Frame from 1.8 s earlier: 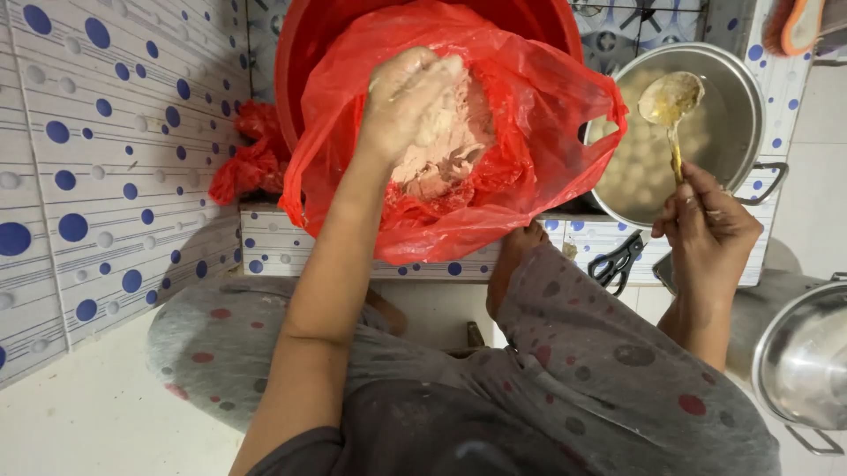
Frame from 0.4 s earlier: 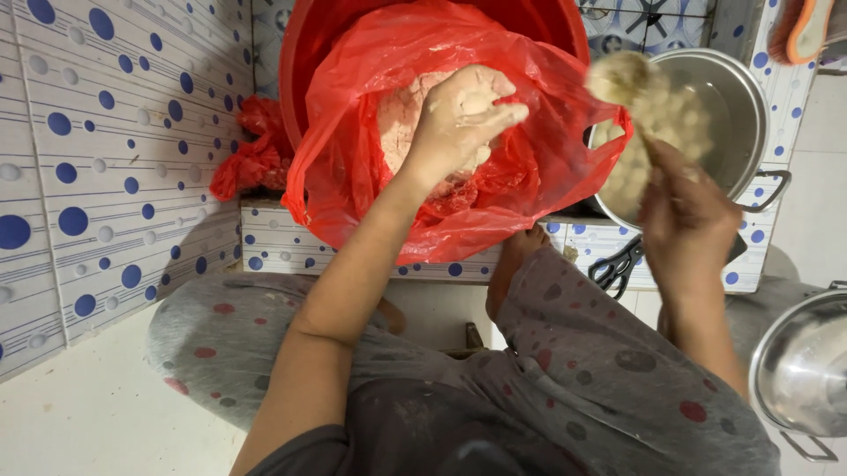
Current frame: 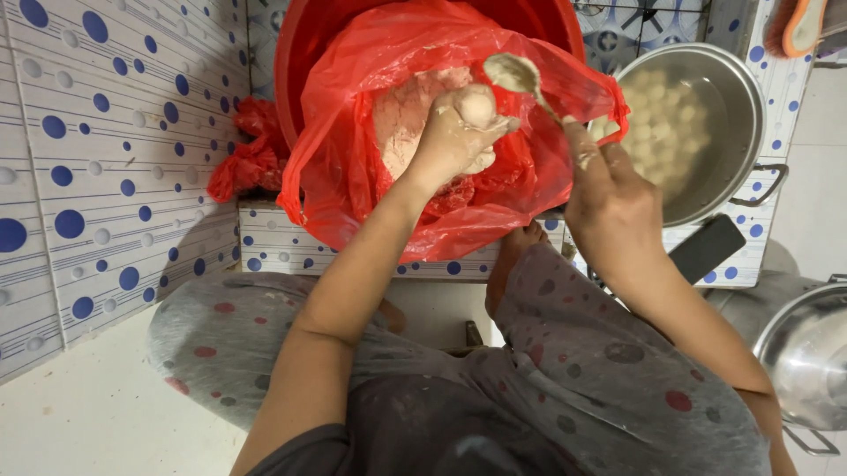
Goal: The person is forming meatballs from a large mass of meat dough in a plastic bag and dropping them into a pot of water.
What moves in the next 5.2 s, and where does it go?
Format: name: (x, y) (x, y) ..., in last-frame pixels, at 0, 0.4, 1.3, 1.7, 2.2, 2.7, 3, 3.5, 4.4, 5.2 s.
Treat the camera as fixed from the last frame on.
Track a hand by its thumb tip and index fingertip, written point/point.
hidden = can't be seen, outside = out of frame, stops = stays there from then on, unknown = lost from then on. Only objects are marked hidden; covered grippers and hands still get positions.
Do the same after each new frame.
gold metal spoon: (532, 90) (509, 132) (683, 179) (561, 139) (519, 153) (601, 130) (605, 129) (606, 129) (541, 93) (570, 142)
mass of pink meat dough: (423, 130) (425, 123) (445, 127) (449, 121) (431, 126) (432, 130) (429, 129) (428, 128) (420, 129) (431, 121)
raw meatball: (475, 104) (483, 125) hidden hidden hidden hidden hidden hidden hidden hidden
raw meatball: hidden hidden hidden hidden hidden hidden hidden hidden (476, 105) (552, 125)
left hand: (517, 126)/(500, 99) (478, 138)/(477, 127) (465, 111)/(455, 116) (511, 102)/(490, 93) (497, 96)/(499, 91) (477, 77)/(480, 89) (502, 109)/(493, 95) (504, 94)/(495, 108) (521, 127)/(506, 97) (471, 142)/(472, 132)
right hand: (611, 168)/(572, 126) (543, 176)/(535, 183) (691, 219)/(686, 198) (601, 192)/(590, 175) (570, 189)/(554, 172) (635, 181)/(623, 168) (636, 181)/(621, 190) (635, 180)/(626, 162) (601, 155)/(580, 126) (617, 187)/(607, 171)

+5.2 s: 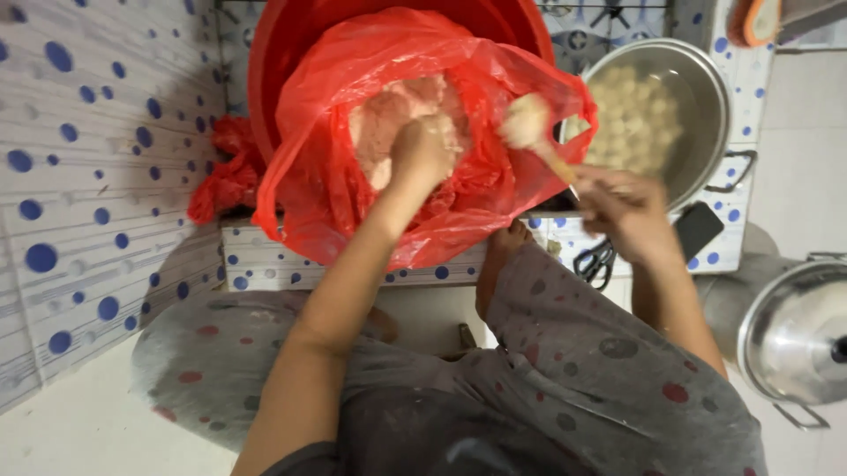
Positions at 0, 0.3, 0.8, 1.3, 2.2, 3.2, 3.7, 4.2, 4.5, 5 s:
gold metal spoon: (540, 143) (655, 160) (664, 126) (506, 174) (545, 146) (542, 147) (525, 104) (471, 116) (483, 155) (641, 187)
raw meatball: (521, 127) (641, 142) hidden hidden hidden hidden hidden hidden hidden hidden
raw meatball: hidden hidden hidden hidden hidden (441, 113) (437, 112) (439, 115) (463, 142) (627, 171)
left hand: (447, 147)/(447, 138) (439, 131)/(431, 137) (477, 111)/(450, 122) (512, 150)/(507, 136) (463, 100)/(459, 118) (472, 118)/(462, 113) (481, 123)/(463, 89) (470, 125)/(463, 113) (448, 155)/(445, 145) (429, 187)/(423, 171)
right hand: (589, 184)/(578, 169) (669, 202)/(661, 186) (669, 174)/(668, 154) (541, 189)/(527, 181) (582, 198)/(573, 185) (578, 197)/(568, 180) (571, 163)/(560, 141) (535, 172)/(508, 140) (536, 185)/(522, 175) (654, 224)/(652, 212)

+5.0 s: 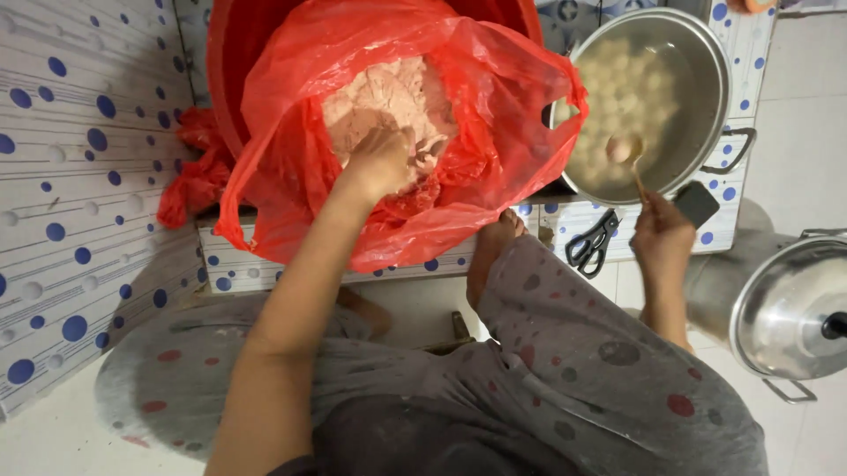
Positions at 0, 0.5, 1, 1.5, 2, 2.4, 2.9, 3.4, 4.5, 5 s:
gold metal spoon: (634, 167) (648, 148) (635, 148) (582, 114) (427, 232) (475, 162) (555, 70) (526, 92) (504, 90) (440, 87)
mass of pink meat dough: (386, 116) (386, 115) (383, 114) (389, 130) (386, 130) (375, 133) (384, 131) (363, 134) (358, 135) (355, 139)
left hand: (412, 174)/(405, 158) (390, 191)/(408, 170) (411, 178)/(416, 178) (418, 124)/(372, 138) (384, 111)/(385, 121) (416, 112)/(396, 87) (423, 99)/(415, 80) (397, 70)/(392, 115) (434, 109)/(399, 112) (431, 117)/(406, 93)
right hand: (647, 205)/(645, 192) (656, 198)/(654, 172) (648, 196)/(641, 173) (629, 186)/(622, 157) (477, 235)/(458, 233) (601, 182)/(491, 139) (636, 135)/(610, 158) (600, 163)/(572, 127) (575, 162)/(550, 138) (520, 150)/(489, 124)

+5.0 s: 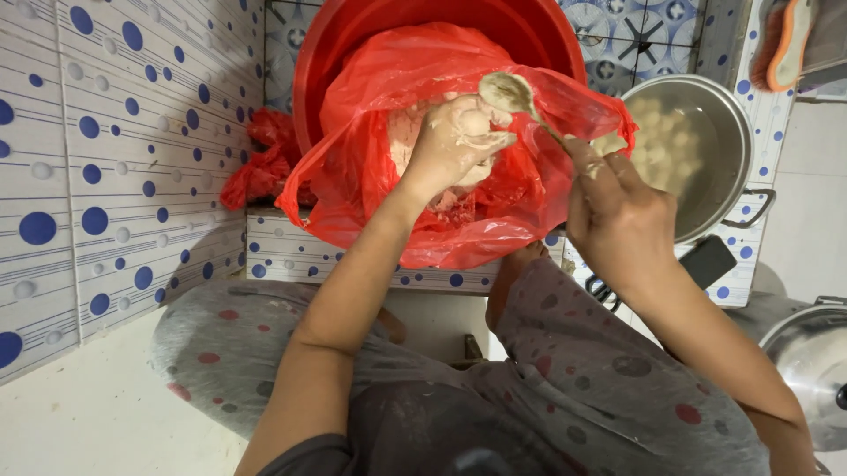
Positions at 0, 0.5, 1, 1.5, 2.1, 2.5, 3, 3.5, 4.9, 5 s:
gold metal spoon: (529, 111) (506, 135) (689, 131) (687, 176) (534, 173) (517, 179) (516, 186) (534, 166) (540, 163) (543, 161)
mass of pink meat dough: (438, 148) (440, 145) (447, 144) (447, 145) (457, 150) (445, 146) (450, 148) (441, 149) stops
raw meatball: (474, 123) (475, 128) (675, 96) hidden hidden hidden hidden hidden hidden hidden
left hand: (510, 137)/(490, 115) (492, 141)/(484, 138) (476, 154)/(467, 152) (478, 154)/(465, 157) (521, 129)/(499, 116) (515, 130)/(510, 126) (499, 121)/(478, 107) (502, 132)/(480, 105) stops
right hand: (592, 171)/(569, 146) (555, 189)/(532, 174) (712, 187)/(706, 165) (693, 210)/(693, 190) (573, 207)/(559, 195) (557, 211)/(543, 198) (561, 222)/(546, 211) (577, 207)/(561, 199) (582, 206)/(566, 198) (584, 205)/(571, 195)

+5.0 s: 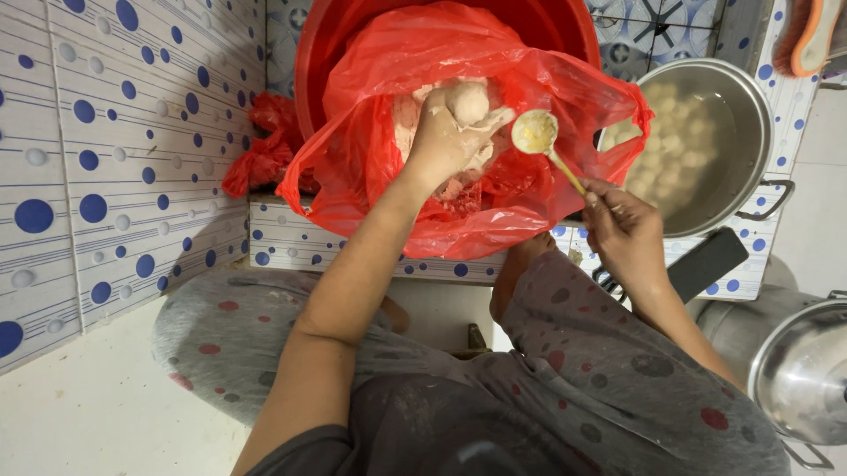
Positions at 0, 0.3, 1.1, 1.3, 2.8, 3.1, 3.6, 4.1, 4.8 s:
gold metal spoon: (549, 149) (573, 103) (509, 142) (550, 157) (519, 169) (505, 188) (498, 201) (645, 105) (616, 113)
mass of pink meat dough: (443, 135) (443, 134) (443, 133) (446, 133) (457, 128) (460, 129) (466, 129) (462, 130) (451, 132)
raw meatball: (470, 103) (473, 112) (481, 133) (528, 138) hidden hidden hidden hidden hidden
left hand: (511, 121)/(487, 93) (523, 115)/(508, 98) (480, 130)/(482, 136) (480, 134)/(477, 131) (523, 131)/(523, 122) (473, 108)/(454, 91) (498, 101)/(490, 86) (469, 76)/(471, 99) (507, 93)/(500, 103)
right hand: (591, 195)/(577, 185) (619, 168)/(612, 148) (559, 185)/(548, 188) (611, 204)/(595, 182) (557, 204)/(546, 209) (557, 218)/(538, 212) (558, 228)/(531, 214) (649, 180)/(644, 158) (635, 181)/(622, 160)

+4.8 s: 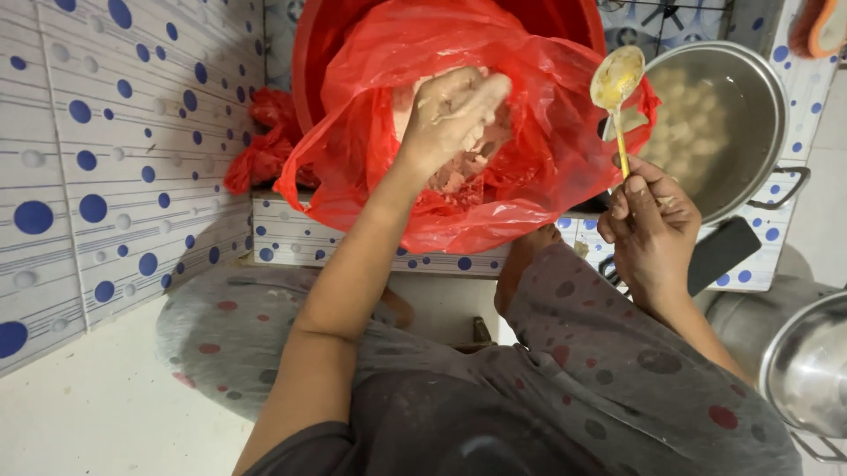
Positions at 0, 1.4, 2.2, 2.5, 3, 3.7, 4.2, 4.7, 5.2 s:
gold metal spoon: (617, 107) (508, 110) (730, 130) (681, 135) (649, 114) (602, 147) (633, 167) (672, 155) (713, 146)
raw meatball: hidden (461, 107) (718, 110) (662, 129) hidden hidden hidden hidden hidden
raw meatball: hidden hidden hidden hidden hidden hidden hidden (439, 104) (459, 101)
left hand: (503, 89)/(497, 99) (504, 123)/(494, 110) (466, 124)/(464, 125) (464, 125)/(458, 130) (514, 108)/(478, 113) (488, 96)/(487, 86) (471, 118)/(473, 86) (478, 126)/(462, 120) (497, 114)/(491, 90)
right hand: (636, 177)/(624, 155) (582, 194)/(550, 143) (735, 189)/(735, 168) (695, 177)/(692, 159) (680, 170)/(683, 155) (675, 200)/(656, 202) (648, 187)/(643, 181) (692, 191)/(690, 183) (730, 193)/(729, 194)

